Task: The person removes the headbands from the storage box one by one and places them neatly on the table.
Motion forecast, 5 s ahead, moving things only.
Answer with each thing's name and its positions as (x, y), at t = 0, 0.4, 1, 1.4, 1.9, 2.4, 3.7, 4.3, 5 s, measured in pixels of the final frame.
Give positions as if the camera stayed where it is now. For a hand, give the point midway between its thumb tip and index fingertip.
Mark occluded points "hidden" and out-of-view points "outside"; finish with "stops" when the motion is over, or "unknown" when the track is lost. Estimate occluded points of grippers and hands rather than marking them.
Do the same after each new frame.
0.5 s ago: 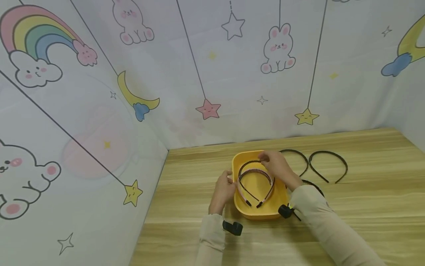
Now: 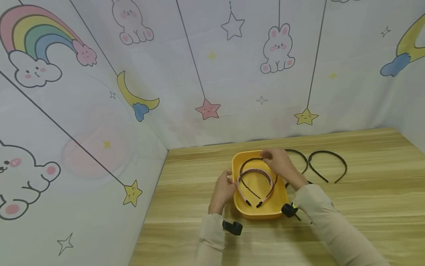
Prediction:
black toothed headband: (259, 178) (262, 177) (267, 177) (271, 177) (277, 176) (278, 176) (287, 176) (294, 178) (303, 182)
right hand: (258, 157) (261, 156) (265, 156) (269, 155) (275, 155) (277, 155) (285, 155) (292, 156) (301, 161)

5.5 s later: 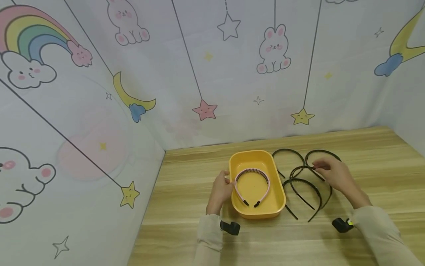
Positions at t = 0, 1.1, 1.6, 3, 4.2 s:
black toothed headband: (311, 187) (334, 198) (342, 201) stops
right hand: (309, 165) (332, 178) (341, 181) (344, 183) (330, 171)

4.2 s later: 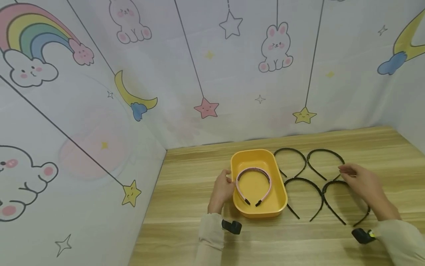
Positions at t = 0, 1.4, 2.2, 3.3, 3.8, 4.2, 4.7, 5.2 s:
pink headband with black tips: (254, 186) (254, 186) (254, 186) (254, 188) (255, 186) (256, 184) (259, 181) (270, 182)
right hand: (332, 170) (268, 161) (252, 164) (253, 168) (253, 165) (255, 163) (258, 159) (269, 160)

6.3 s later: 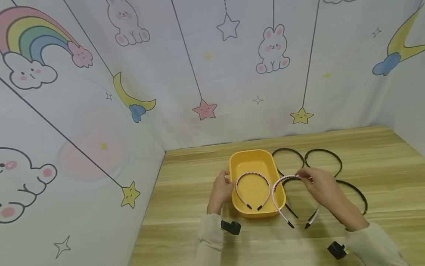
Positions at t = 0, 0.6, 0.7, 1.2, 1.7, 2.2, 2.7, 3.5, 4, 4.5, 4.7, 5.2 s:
pink headband with black tips: (296, 200) (311, 222) (312, 225) (316, 239) (316, 246) stops
right hand: (293, 176) (306, 195) (308, 198) (311, 212) (310, 219) (310, 218) (290, 187) (254, 167) (247, 164) (250, 166) (251, 168) (251, 172)

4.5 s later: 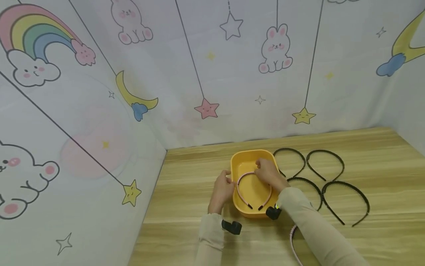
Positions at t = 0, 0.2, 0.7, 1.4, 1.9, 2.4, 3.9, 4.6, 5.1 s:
pink headband with black tips: (254, 190) (254, 190) (254, 192) (254, 186) (259, 182) (267, 185) (334, 231) (366, 244) (370, 249)
right hand: (251, 166) (252, 168) (252, 172) (251, 164) (255, 161) (263, 161) (328, 201) (360, 216) (364, 224)

